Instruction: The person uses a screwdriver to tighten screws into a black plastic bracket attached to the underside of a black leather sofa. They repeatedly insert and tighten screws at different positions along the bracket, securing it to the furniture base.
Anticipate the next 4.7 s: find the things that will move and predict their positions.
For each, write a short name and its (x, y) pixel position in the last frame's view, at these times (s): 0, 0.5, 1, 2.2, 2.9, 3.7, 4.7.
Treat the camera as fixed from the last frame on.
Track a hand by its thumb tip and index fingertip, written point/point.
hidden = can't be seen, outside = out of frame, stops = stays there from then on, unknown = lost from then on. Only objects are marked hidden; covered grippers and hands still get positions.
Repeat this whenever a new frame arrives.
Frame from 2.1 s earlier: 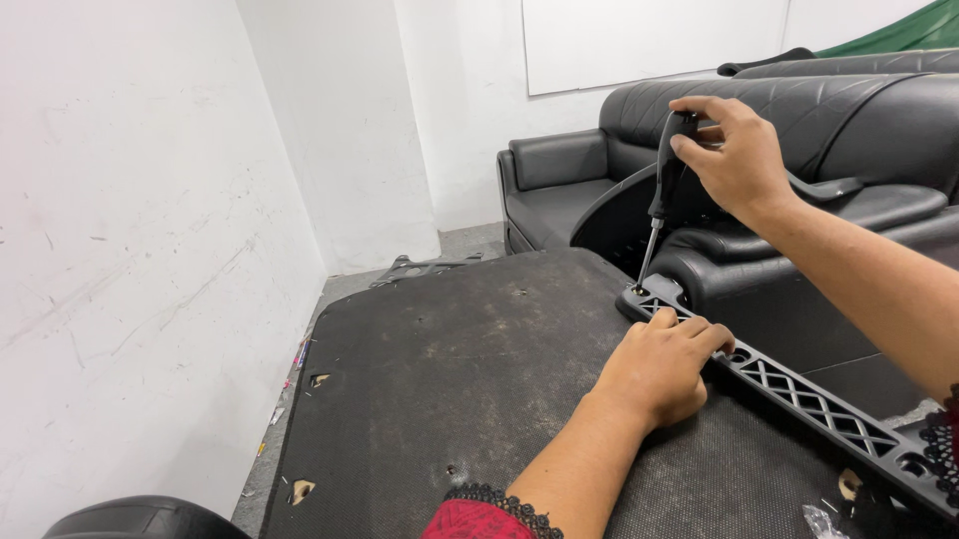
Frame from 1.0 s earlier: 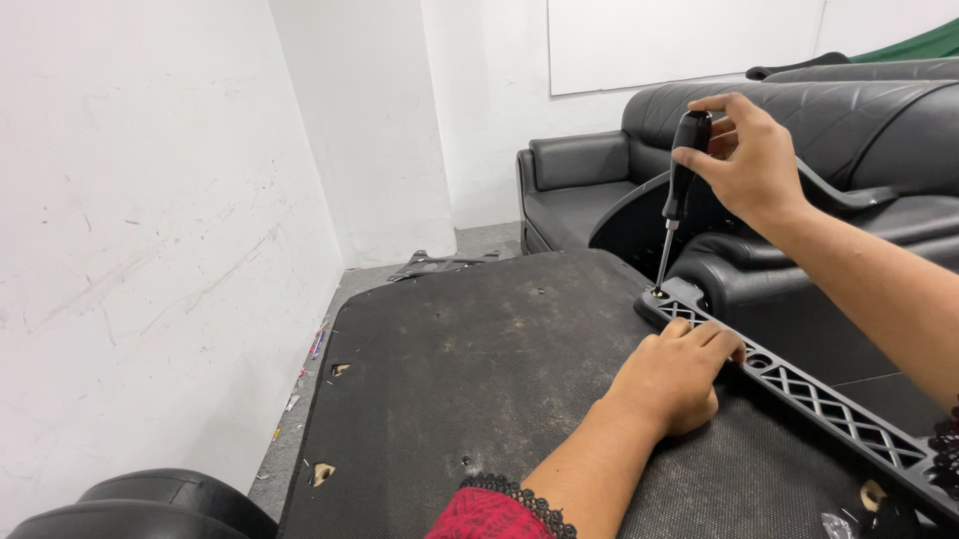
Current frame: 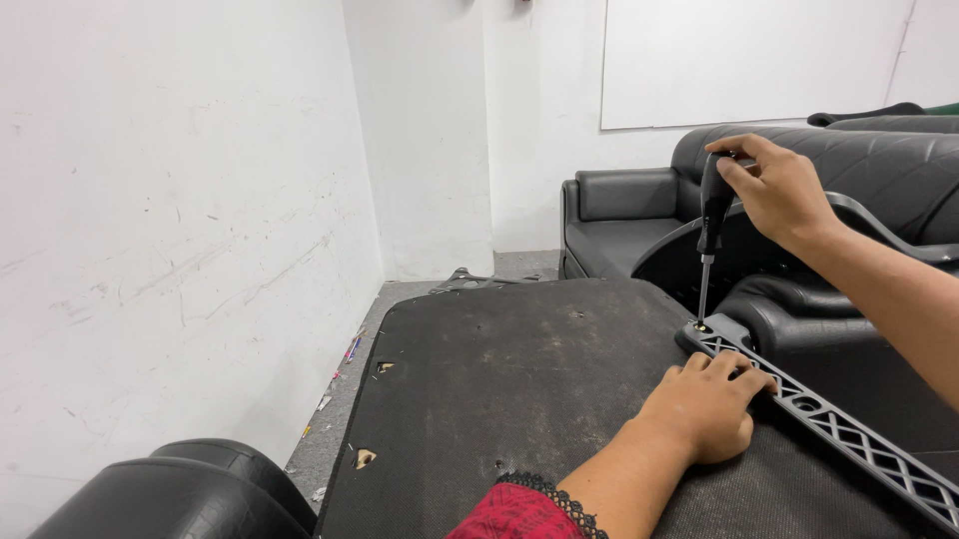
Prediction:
right hand: (717, 166)/(717, 154) (723, 171)/(723, 152) (718, 171)/(731, 144) (700, 172)/(713, 155) (702, 171)/(708, 157) (706, 164)/(709, 160) (700, 180)/(711, 158)

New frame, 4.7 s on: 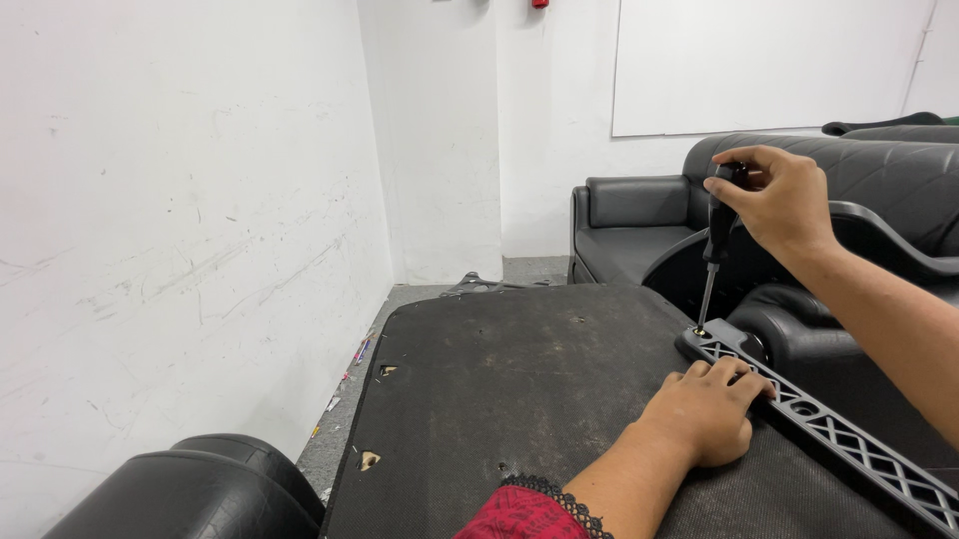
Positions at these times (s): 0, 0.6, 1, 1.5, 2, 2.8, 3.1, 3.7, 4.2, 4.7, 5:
right hand: (711, 185)/(722, 163) (713, 189)/(726, 162) (714, 189)/(730, 163) (708, 187)/(709, 161) (730, 171)/(728, 151) (700, 194)/(729, 164) (702, 196)/(717, 159) (720, 178)/(730, 157) (699, 184)/(724, 163) (694, 187)/(692, 160) (688, 190)/(707, 168)

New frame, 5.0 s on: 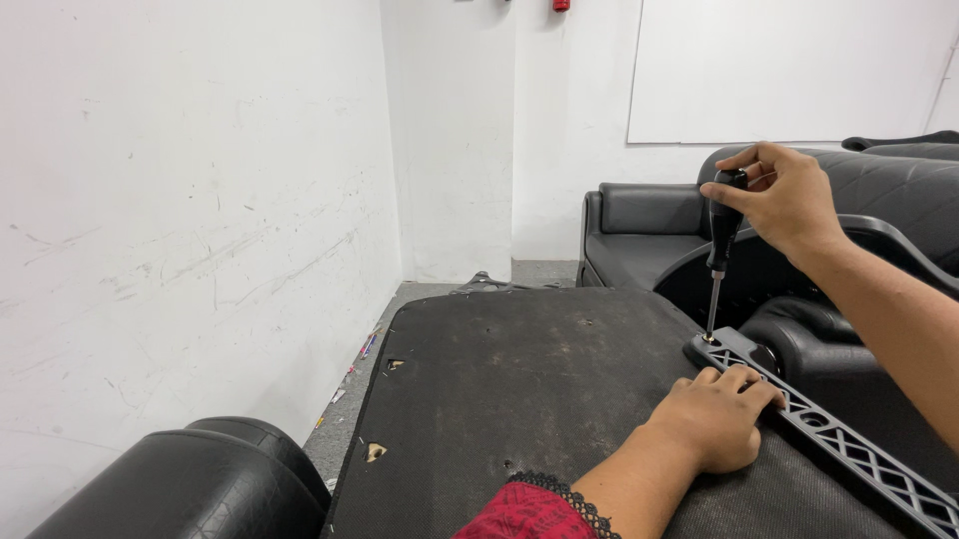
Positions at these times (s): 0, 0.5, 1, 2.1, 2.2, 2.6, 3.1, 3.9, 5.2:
black-handled screwdriver: (721, 250) (730, 248) stops
left hand: (745, 433)/(781, 400) (743, 432)/(783, 401) (751, 431)/(786, 402) (761, 416)/(788, 403) (762, 417)/(787, 401) stops
right hand: (705, 197)/(725, 176) (723, 188)/(737, 172) (751, 185)/(756, 165) (746, 193)/(771, 169) (747, 194)/(772, 172) (747, 196)/(756, 162) (741, 186)/(763, 171) (746, 184)/(761, 168) (742, 180)/(750, 167)

